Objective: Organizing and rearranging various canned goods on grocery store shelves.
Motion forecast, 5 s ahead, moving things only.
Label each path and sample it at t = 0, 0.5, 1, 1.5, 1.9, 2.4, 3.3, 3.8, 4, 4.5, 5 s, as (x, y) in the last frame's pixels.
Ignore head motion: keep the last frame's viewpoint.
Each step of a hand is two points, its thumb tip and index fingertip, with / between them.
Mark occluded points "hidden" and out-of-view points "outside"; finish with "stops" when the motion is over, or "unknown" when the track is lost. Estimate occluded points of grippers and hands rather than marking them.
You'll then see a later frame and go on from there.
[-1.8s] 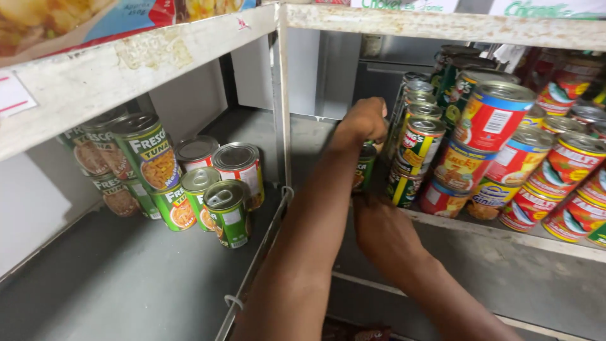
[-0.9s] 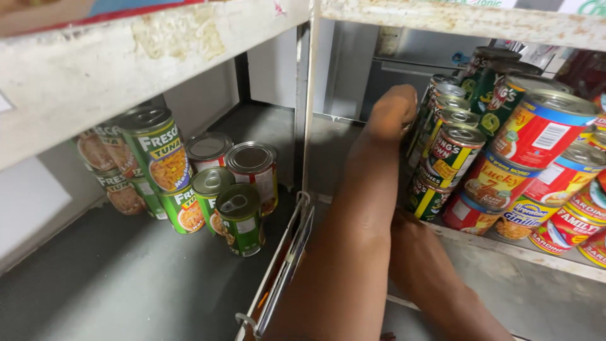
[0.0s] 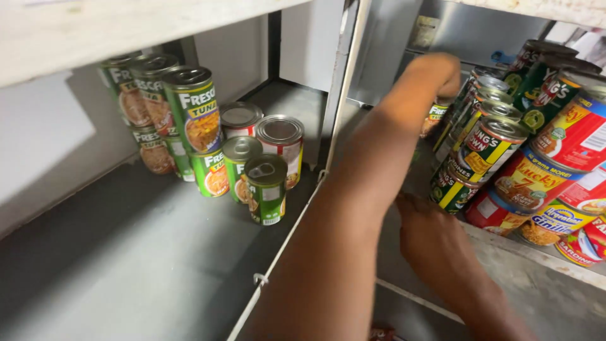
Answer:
green Fresca tuna can: (433, 118) (406, 151) (424, 138) (422, 135) (421, 135) (421, 134) (429, 138) stops
green Fresca tuna can: (239, 169) (239, 169) (239, 169) (239, 169) (239, 169) (239, 169) (239, 169) hidden hidden hidden (220, 191)
green Fresca tuna can: (266, 190) (266, 190) (266, 190) (266, 190) (266, 190) (266, 190) (266, 190) (266, 190) (250, 202) (207, 233) (211, 232)
left hand: (444, 86)/(449, 83) (417, 115)/(422, 106) (433, 117)/(440, 106) (435, 115)/(441, 97) (429, 120)/(431, 84) (432, 118)/(429, 94) (434, 135)/(427, 110) (260, 185)/(226, 160) (266, 217)/(213, 166) (206, 277)/(190, 216) (195, 310)/(175, 244)
right hand: (412, 223)/(401, 207) (406, 232)/(403, 215) (401, 225)/(399, 204) (400, 224)/(397, 194) (398, 226)/(395, 207) (399, 226)/(396, 199) (393, 228)/(399, 216) (364, 226)/(358, 196) (283, 177)/(274, 150) (213, 198)/(205, 166) (211, 205)/(208, 175)

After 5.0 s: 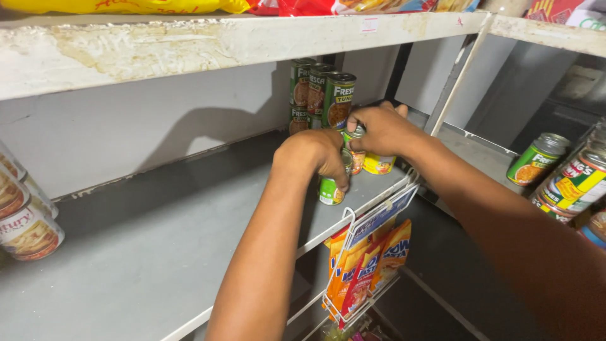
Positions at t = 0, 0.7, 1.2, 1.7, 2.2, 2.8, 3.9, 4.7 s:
green Fresca tuna can: (353, 152) (467, 165) (511, 172) (513, 174) (519, 170) (523, 167) (540, 150) (540, 150)
green Fresca tuna can: (333, 182) (380, 169) (471, 201) (462, 207) (467, 210) (480, 210) (523, 186) (530, 185)
left hand: (342, 192)/(333, 161) (395, 185)/(386, 140) (479, 208)/(479, 163) (469, 202)/(473, 167) (465, 209)/(474, 163) (476, 209)/(476, 173) (529, 187)/(515, 166) (517, 189)/(514, 165)
right hand: (352, 152)/(355, 134) (461, 160)/(465, 129) (526, 179)/(504, 151) (519, 155)/(519, 154) (525, 150)/(525, 143) (525, 138)/(524, 136) (555, 154)/(537, 148) (543, 155)/(538, 155)

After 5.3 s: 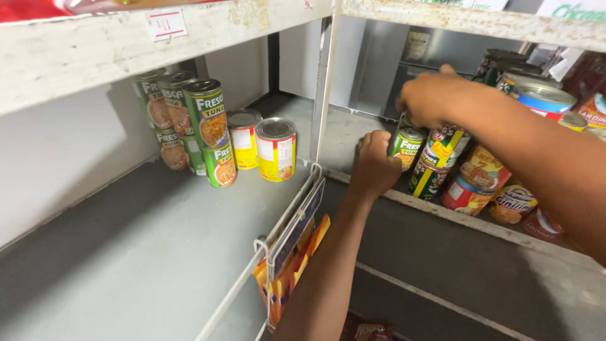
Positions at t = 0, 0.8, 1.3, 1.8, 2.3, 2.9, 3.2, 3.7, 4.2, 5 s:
green Fresca tuna can with purple stripe: (207, 113) (207, 113) (207, 113) (207, 113) (207, 113) (207, 113) (207, 113) (207, 113) (188, 115) (278, 127)
green Fresca tuna can: (221, 165) (221, 165) (221, 165) (221, 165) (221, 165) (221, 165) (221, 165) (221, 165) (203, 167) (203, 148)
left hand: (390, 154)/(386, 135) (434, 203)/(410, 180) (437, 202)/(412, 179) (440, 206)/(409, 180) (434, 199)/(411, 178) (398, 120)/(390, 110) (399, 116)/(393, 108) (308, 133)/(306, 119) (204, 141)/(153, 113) (216, 145)/(155, 110)
right hand: (426, 122)/(409, 120) (433, 108)/(421, 98) (431, 107)/(416, 95) (445, 103)/(429, 89) (442, 100)/(429, 90) (428, 110)/(418, 104) (439, 95)/(426, 86) (346, 123)/(339, 110) (189, 106)/(176, 77) (272, 116)/(289, 98)

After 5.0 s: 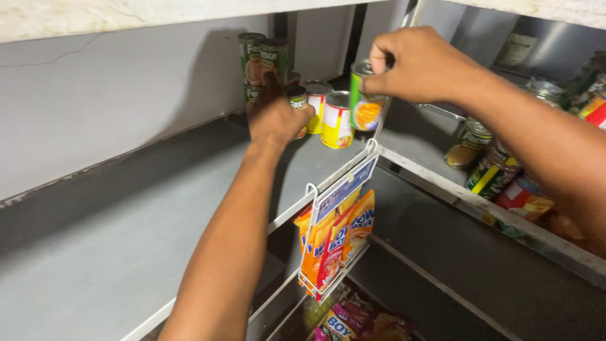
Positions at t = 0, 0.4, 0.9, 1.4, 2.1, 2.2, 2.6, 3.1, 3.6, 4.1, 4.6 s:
green Fresca tuna can with purple stripe: (367, 98) (456, 142) (456, 159) (460, 157) (477, 158) stops
green Fresca tuna can: (294, 111) (307, 102) (327, 98) (357, 93) (479, 76) (491, 70) (525, 75) (520, 84) (519, 81) (523, 79) (509, 87)
left hand: (308, 108)/(268, 71) (315, 96)/(293, 74) (335, 98)/(314, 69) (366, 97)/(343, 61) (488, 80)/(469, 51) (501, 73)/(484, 44) (534, 77)/(512, 68) (522, 87)/(508, 73) (527, 85)/(510, 67) (529, 86)/(523, 56) (524, 85)/(517, 64)
right hand: (367, 84)/(385, 71) (438, 129)/(444, 108) (449, 145)/(468, 133) (456, 145)/(480, 130) (511, 116)/(500, 110) (525, 107)/(506, 94) (547, 97)/(521, 83) (560, 86)/(544, 82) (564, 88)/(548, 88) (575, 82)/(564, 82) (571, 86)/(563, 80)

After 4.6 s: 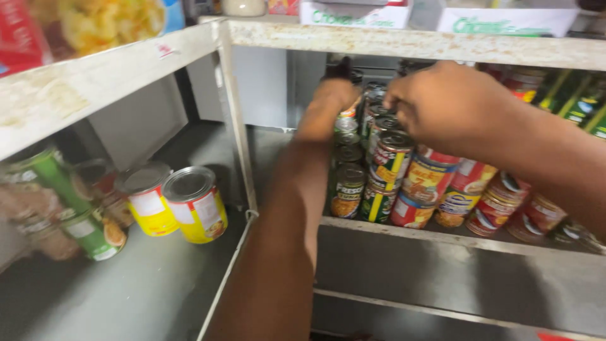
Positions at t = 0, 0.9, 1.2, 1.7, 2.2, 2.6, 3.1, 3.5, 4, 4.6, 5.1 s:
green Fresca tuna can: (349, 98) (354, 93) (355, 93) (355, 94) (356, 95) (356, 93) (354, 94) (356, 92) (353, 115) stops
green Fresca tuna can: (0, 192) (0, 192) (0, 192) (0, 192) (0, 192) (0, 192) (0, 192) (0, 192) (0, 192) (4, 205) (24, 195)
left hand: (361, 88)/(348, 68) (362, 87)/(349, 56) (363, 88)/(350, 56) (365, 91)/(351, 58) (366, 92)/(354, 55) (366, 88)/(353, 50) (364, 99)/(334, 61) (361, 94)/(348, 93) (350, 110)/(341, 100) (25, 217)/(35, 201) outside
right hand: (399, 116)/(390, 107) (400, 104)/(390, 99) (401, 105)/(392, 102) (399, 107)/(391, 104) (407, 108)/(399, 102) (408, 109)/(400, 103) (413, 112)/(405, 104) (416, 110)/(406, 100) (393, 115)/(381, 104) (103, 276)/(69, 230) (35, 223)/outside

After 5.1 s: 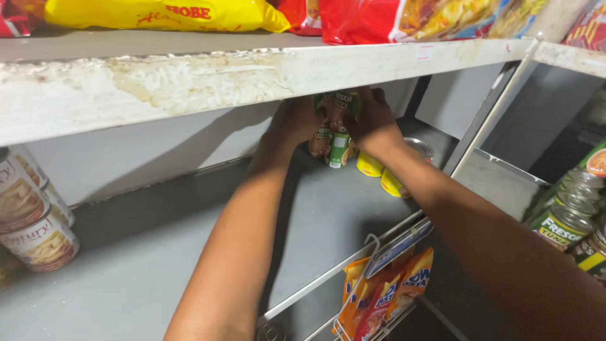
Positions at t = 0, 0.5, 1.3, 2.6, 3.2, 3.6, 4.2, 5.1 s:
green Fresca tuna can: (343, 109) (353, 103) (488, 155) (602, 153) (605, 150) (602, 150) outside hidden
green Fresca tuna can: (322, 106) (327, 100) (443, 138) (513, 178) (513, 176) (511, 178) (515, 174) (596, 166)
left hand: (320, 113)/(314, 79) (323, 107)/(319, 75) (472, 125)/(455, 103) (533, 186)/(521, 164) (534, 184)/(522, 162) (527, 187)/(510, 153) (532, 189)/(505, 145) (520, 191)/(505, 149)
right hand: (346, 117)/(356, 77) (350, 109)/(369, 71) (489, 139)/(494, 112) outside (604, 137)/outside outside (513, 173)/(513, 157) (603, 147)/outside

